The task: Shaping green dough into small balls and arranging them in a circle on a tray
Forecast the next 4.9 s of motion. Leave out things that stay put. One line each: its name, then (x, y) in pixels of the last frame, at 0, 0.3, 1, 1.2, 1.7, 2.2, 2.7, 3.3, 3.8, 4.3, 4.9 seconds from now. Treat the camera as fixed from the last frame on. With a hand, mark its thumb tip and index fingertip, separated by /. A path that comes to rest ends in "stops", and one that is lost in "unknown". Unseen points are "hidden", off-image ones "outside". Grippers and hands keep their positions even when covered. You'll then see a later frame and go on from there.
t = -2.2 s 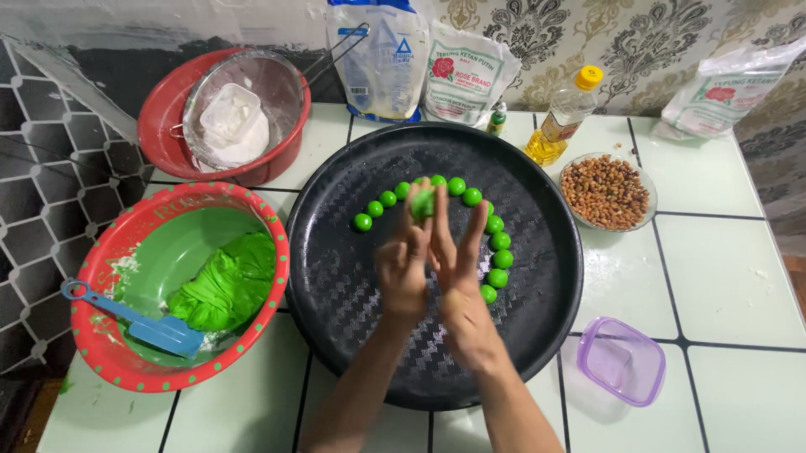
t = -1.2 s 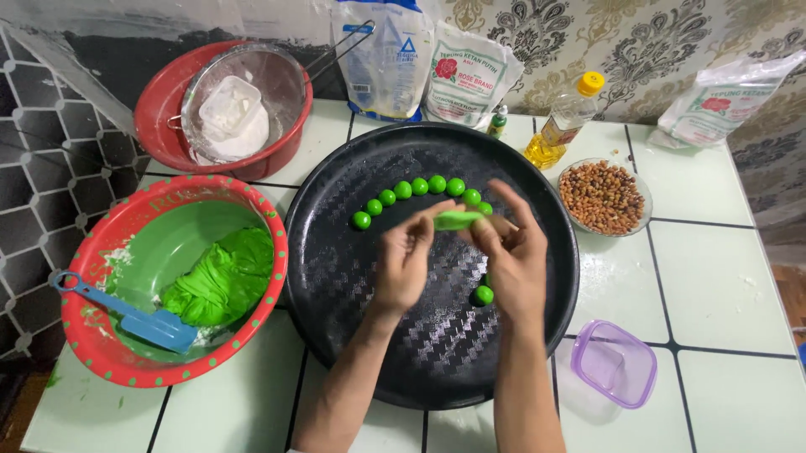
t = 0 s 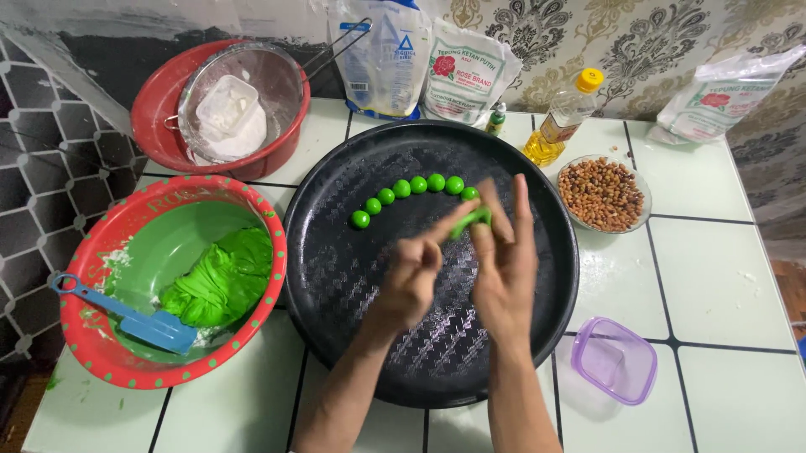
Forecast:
small piece of green dough: (471, 221) (401, 211) (461, 255) (448, 232) (430, 230) (455, 245) (387, 205) (443, 242) (410, 205) (460, 231) (427, 201)
left hand: (432, 232)/(476, 226) (393, 217)/(412, 186) (456, 248)/(462, 236) (394, 220)/(455, 213) (422, 236)/(447, 218) (453, 243)/(461, 230) (389, 208)/(398, 183) (461, 236)/(458, 199) (402, 215)/(422, 187) (419, 259)/(425, 176) (423, 213)/(439, 184)
right hand: (470, 233)/(513, 180) (485, 270)/(491, 199) (446, 257)/(483, 190) (466, 238)/(510, 181) (457, 253)/(479, 200) (448, 252)/(478, 191) (474, 260)/(462, 193) (448, 248)/(471, 197) (446, 253)/(464, 187) (451, 241)/(486, 184) (445, 245)/(498, 186)

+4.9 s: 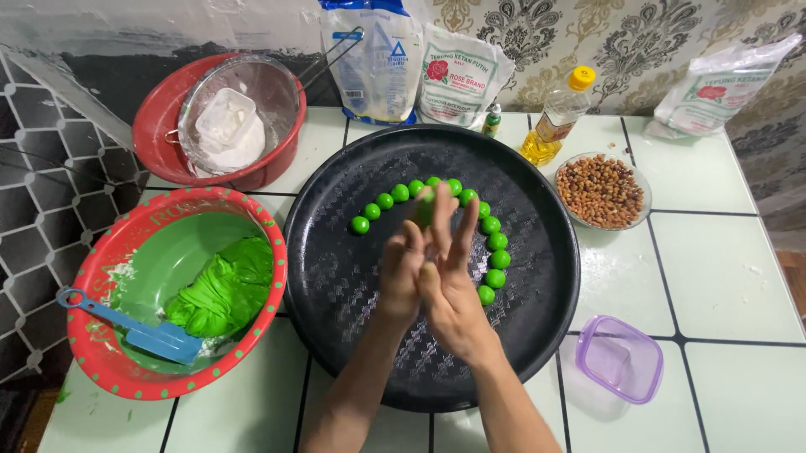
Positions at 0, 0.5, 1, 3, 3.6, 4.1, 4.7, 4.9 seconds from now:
small piece of green dough: (423, 208) (416, 231) (458, 229) (331, 259) (386, 253) (376, 256) (382, 269) (400, 278)
left hand: (420, 219)/(435, 190) (415, 226)/(431, 216) (453, 290)/(444, 192) (297, 236)/(346, 175) (386, 255)/(408, 187) (354, 223)/(367, 179) (324, 215)/(396, 182) (322, 225)/(405, 184)
right hand: (441, 250)/(491, 190) (469, 243)/(475, 208) (466, 237)/(487, 192) (361, 361)/(338, 250) (427, 302)/(407, 206) (391, 312)/(398, 210) (425, 264)/(425, 248) (396, 299)/(396, 255)

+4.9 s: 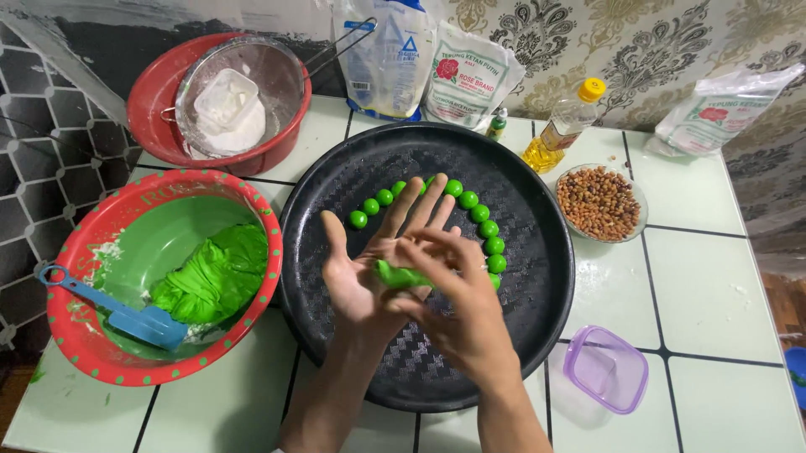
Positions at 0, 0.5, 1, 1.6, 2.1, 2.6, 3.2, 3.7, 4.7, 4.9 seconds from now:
small piece of green dough: (402, 274) (488, 217) (402, 236) (442, 227) (484, 193) hidden hidden hidden hidden (465, 278)
left hand: (324, 215)/(413, 179) (383, 248)/(471, 209) (333, 228)/(429, 189) (320, 218)/(413, 190) (329, 217)/(413, 184) (446, 241)/(453, 203) (443, 268)/(437, 192) (398, 252)/(414, 220) (319, 250)/(369, 171) (424, 312)/(470, 231)
right hand: (395, 295)/(398, 250) (509, 208)/(502, 146) (387, 255)/(422, 171) (435, 243)/(448, 223) (481, 214)/(467, 187) (513, 228)/(471, 183) (480, 225)/(451, 185) (381, 269)/(416, 204) (405, 399)/(409, 255) (518, 264)/(523, 155)

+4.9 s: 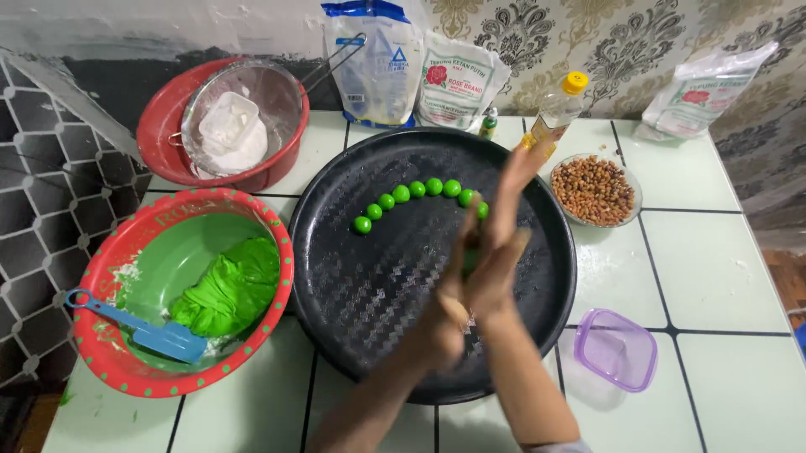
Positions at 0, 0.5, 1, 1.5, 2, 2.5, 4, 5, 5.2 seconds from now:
small piece of green dough: (470, 260) (454, 268) (440, 274) (430, 229) (439, 233) (405, 213) (467, 227) (460, 221) (441, 238)
left hand: (435, 294)/(470, 219) (400, 308)/(470, 221) (408, 271)/(443, 182) (431, 230)/(442, 219) (433, 218)/(447, 205) (411, 210)/(421, 196) (451, 243)/(406, 175) (422, 225)/(399, 169) (404, 218)/(360, 171)
right hand: (516, 241)/(513, 144) (492, 294)/(487, 192) (534, 263)/(530, 192) (479, 213)/(475, 176) (444, 233)/(455, 184) (486, 223)/(477, 178) (450, 232)/(483, 172) (445, 230)/(442, 194) (438, 276)/(413, 228)

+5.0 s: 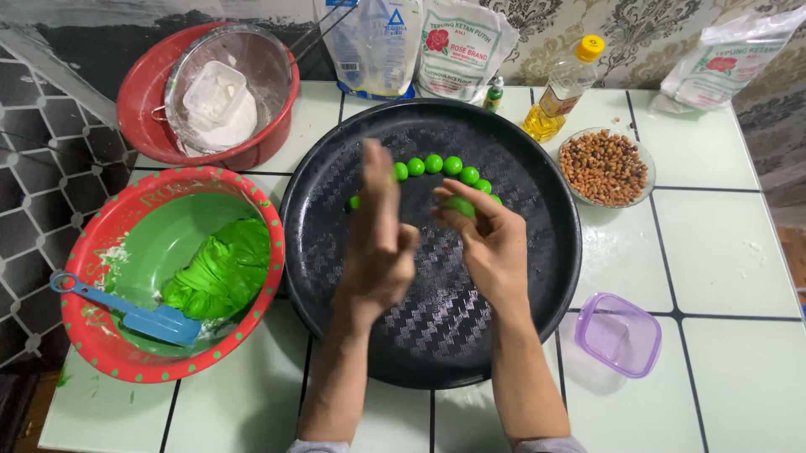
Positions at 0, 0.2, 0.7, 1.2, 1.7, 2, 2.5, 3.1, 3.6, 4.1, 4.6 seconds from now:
small piece of green dough: (458, 208) (437, 225) (390, 265) (390, 265) (390, 265) (390, 265) (406, 237) (428, 198) (439, 220) (407, 197) (430, 212)
left hand: (415, 215)/(391, 152) (396, 206)/(348, 154) (501, 280)/(490, 235) (570, 406)/(599, 348) (614, 374)/(622, 318) (562, 331)/(565, 234) (328, 218)/(385, 200) (425, 202)/(425, 184) (442, 221)/(441, 199) (408, 195)/(416, 170) (414, 212)/(437, 181)
right hand: (442, 218)/(439, 179) (434, 266)/(407, 215) (578, 309)/(588, 312) (578, 373)/(595, 326) (615, 368)/(623, 317) (636, 309)/(573, 238) (399, 272)/(385, 261) (439, 210)/(426, 181) (438, 225)/(451, 183) (445, 222)/(464, 158) (421, 222)/(405, 201)

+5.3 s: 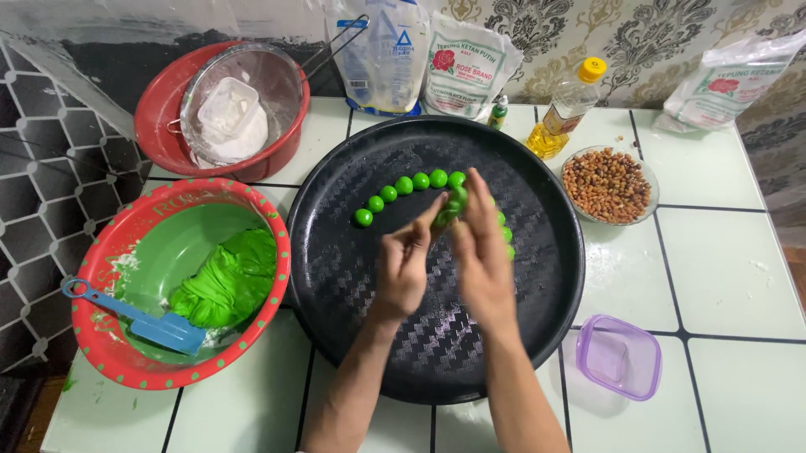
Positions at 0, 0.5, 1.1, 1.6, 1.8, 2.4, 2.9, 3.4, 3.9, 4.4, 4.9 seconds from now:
small piece of green dough: (448, 213) (438, 225) (445, 232) (452, 204) (406, 194) (447, 233) (440, 224) (401, 214) (453, 229) (432, 204) (457, 216)
left hand: (425, 215)/(445, 194) (419, 223)/(446, 193) (438, 225)/(448, 207) (420, 215)/(442, 187) (399, 205)/(409, 181) (463, 241)/(454, 205) (426, 208)/(441, 197) (384, 210)/(414, 200) (459, 245)/(456, 196) (430, 212)/(450, 205) (428, 223)/(432, 177)
right hand: (458, 225)/(474, 175) (439, 233)/(451, 190) (448, 245)/(461, 193) (459, 222)/(487, 175) (433, 257)/(460, 185) (447, 234)/(475, 183) (459, 222)/(469, 178) (445, 231)/(424, 218) (457, 240)/(474, 195) (465, 242)/(476, 173) (460, 227)/(475, 182)

